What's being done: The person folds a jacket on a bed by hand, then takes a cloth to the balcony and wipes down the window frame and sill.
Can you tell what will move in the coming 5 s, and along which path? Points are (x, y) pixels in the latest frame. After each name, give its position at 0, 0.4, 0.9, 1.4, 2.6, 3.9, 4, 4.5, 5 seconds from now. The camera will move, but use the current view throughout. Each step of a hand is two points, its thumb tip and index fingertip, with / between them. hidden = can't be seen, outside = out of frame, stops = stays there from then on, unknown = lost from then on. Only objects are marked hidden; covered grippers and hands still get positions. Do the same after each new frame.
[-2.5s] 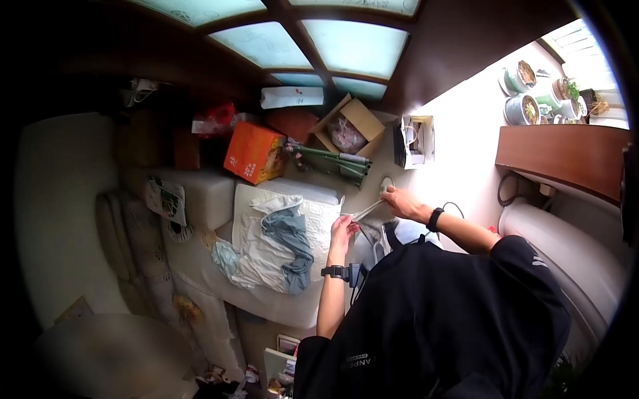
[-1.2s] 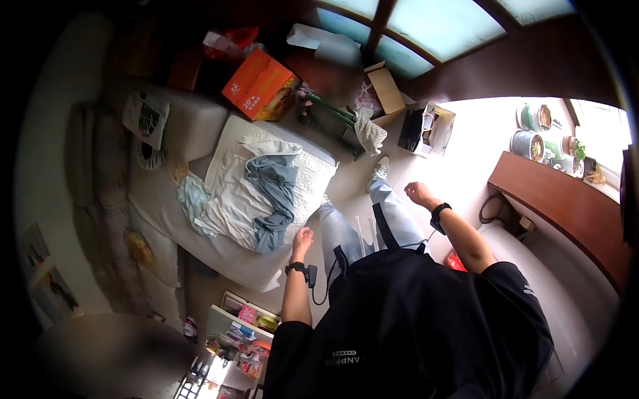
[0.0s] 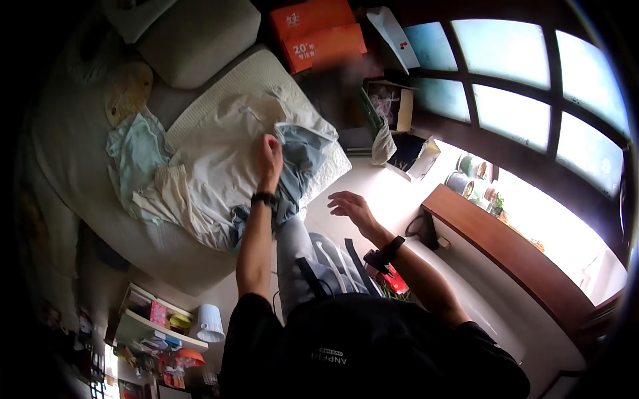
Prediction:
white and gray-blue jacket: (238, 170) (244, 170) (239, 172) (231, 170) (338, 281) outside outside outside outside
left hand: (279, 142)/(276, 142) (334, 232)/(335, 225) (172, 176)/(160, 170) (188, 251)/(181, 253) (220, 291)/(217, 279) (411, 398)/(411, 396) outside outside outside
right hand: (337, 198)/(331, 196) (324, 167)/(324, 154) (329, 189)/(333, 181) (293, 120)/(311, 111) (419, 249)/(409, 266) outside outside outside outside

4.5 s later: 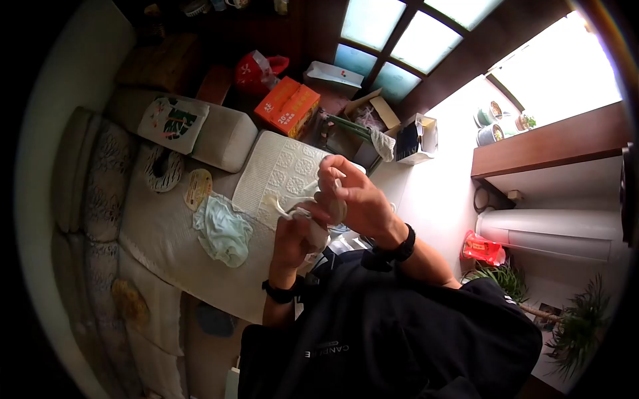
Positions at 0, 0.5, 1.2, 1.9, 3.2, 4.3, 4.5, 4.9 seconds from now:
white and gray-blue jacket: (321, 234) (295, 256) (298, 251) (319, 232) (284, 214) (275, 220) (269, 221) (240, 238)
left hand: (301, 219)/(322, 217) (294, 241)/(302, 222) (281, 245)/(299, 240) (300, 235)/(315, 226) (275, 186)/(278, 202) (236, 214)/(240, 224) (181, 227)/(192, 228) (93, 300)/(92, 279)
right hand: (336, 190)/(325, 170) (282, 214)/(276, 211) (305, 235)/(302, 225) (323, 232)/(324, 226) (291, 196)/(288, 188) (300, 218)/(299, 216) (332, 216)/(331, 215) (366, 200)/(365, 199)

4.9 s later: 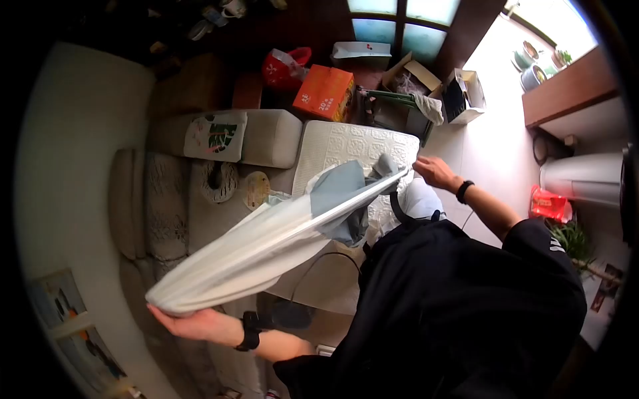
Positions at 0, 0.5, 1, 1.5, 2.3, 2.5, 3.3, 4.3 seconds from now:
white and gray-blue jacket: (290, 231) (352, 185) (381, 166) (369, 186) (382, 186) (409, 156) (407, 144) (344, 187)
left hand: (152, 310)/(151, 292) (293, 292)/(284, 288) (372, 188)/(357, 168) (371, 212)/(361, 197) (307, 200)/(305, 188) (283, 205)/(284, 196) (234, 192)/(227, 199) (276, 228)/(274, 226)
right hand: (419, 169)/(419, 168) (392, 132)/(384, 132) (420, 219)/(411, 222) (428, 149)/(421, 139) (455, 160)/(454, 159) (494, 126)/(489, 127) (508, 74)/(499, 62) (349, 106)/(345, 104)

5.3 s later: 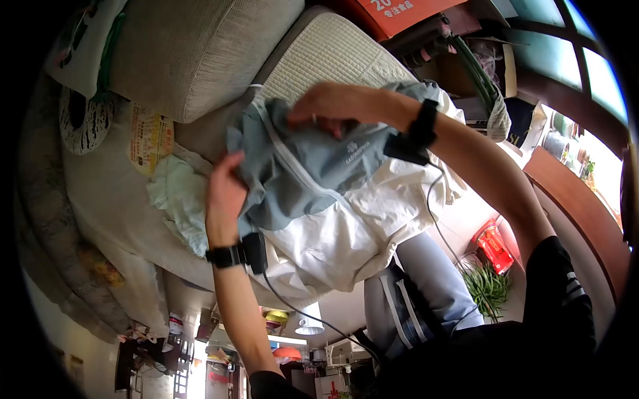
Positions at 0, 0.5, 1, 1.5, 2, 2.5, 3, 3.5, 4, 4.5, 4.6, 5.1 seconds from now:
white and gray-blue jacket: (334, 195) (340, 190) (318, 199) (325, 194) (311, 190) (323, 189) (346, 184) (341, 192) (333, 187) (329, 183) (328, 183) (324, 181)
left hand: (225, 165)/(238, 148) (277, 171)/(273, 167) (240, 150)/(239, 142) (249, 177)/(237, 184) (219, 238)/(234, 222) (256, 168)/(250, 165) (286, 217)/(276, 208) (268, 178)/(272, 168) (216, 171)/(227, 158) (221, 179)/(219, 174) (227, 187)/(213, 185) (214, 207)/(211, 210)
right hand: (292, 111)/(302, 124) (296, 135)/(303, 105) (334, 171)/(315, 165) (312, 143)/(307, 128) (346, 114)/(343, 90) (319, 118)/(334, 93) (386, 148)/(392, 129) (350, 142)/(356, 143) (328, 95)/(319, 98) (385, 72)/(381, 66) (393, 71)/(394, 58) (410, 63)/(407, 57)

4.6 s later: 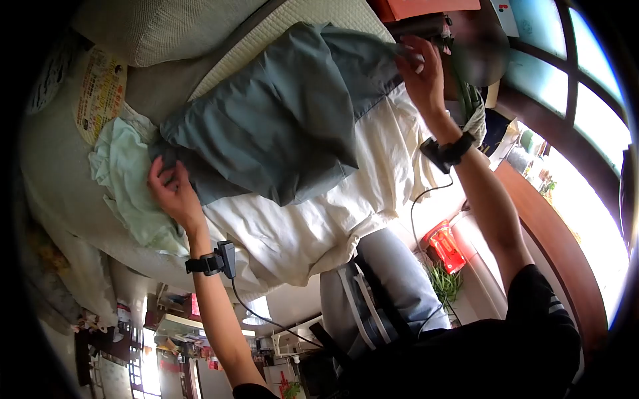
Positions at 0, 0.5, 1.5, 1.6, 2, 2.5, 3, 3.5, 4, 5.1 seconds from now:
white and gray-blue jacket: (300, 168) (293, 164) (308, 177) (312, 180) (308, 175) (312, 176) (317, 180) (314, 180) (307, 179) (320, 190)
left hand: (177, 161)/(162, 158) (161, 185)/(157, 189) (196, 260)/(178, 263) (249, 266)/(226, 264) (346, 267)/(339, 255) (304, 269)/(308, 263) (284, 282)/(284, 270) (275, 292)/(277, 288) (268, 292)/(267, 289) (399, 182)/(394, 172)
right hand: (397, 54)/(400, 41) (412, 52)/(410, 45) (383, 120)/(392, 87) (384, 151)/(386, 123) (395, 230)/(387, 221) (404, 201)/(393, 208) (424, 209)/(412, 203) (432, 217)/(422, 212) (413, 224)/(411, 220) (436, 154)/(448, 138)

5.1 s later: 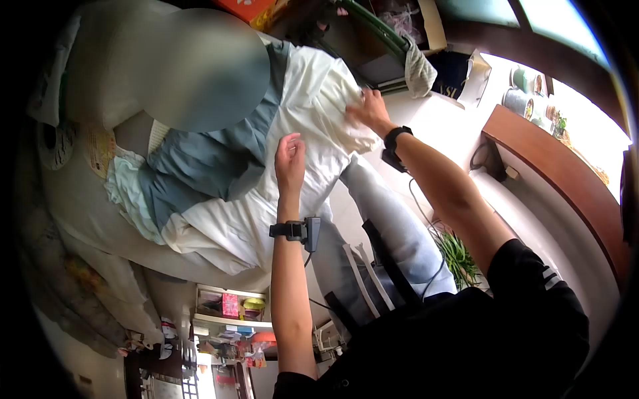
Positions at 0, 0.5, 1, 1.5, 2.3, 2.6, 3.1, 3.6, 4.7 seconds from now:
white and gray-blue jacket: (255, 170) (249, 146) (233, 136) (241, 140) (238, 124) (197, 139) (226, 162) (215, 160) (232, 163)
left hand: (300, 143)/(298, 136) (275, 113)/(275, 109) (288, 77)/(278, 74) (286, 83)/(281, 74) (294, 69)/(286, 68) (242, 138)/(250, 118) (195, 233)/(199, 213) (166, 210)/(161, 193) (199, 191)/(192, 191)
right hand: (352, 108)/(366, 90) (390, 71)/(393, 68) outside (315, 15)/(350, 6) outside (285, 231)/(237, 197) (286, 132)/(283, 126) (274, 124)/(266, 110) (286, 107)/(281, 98)

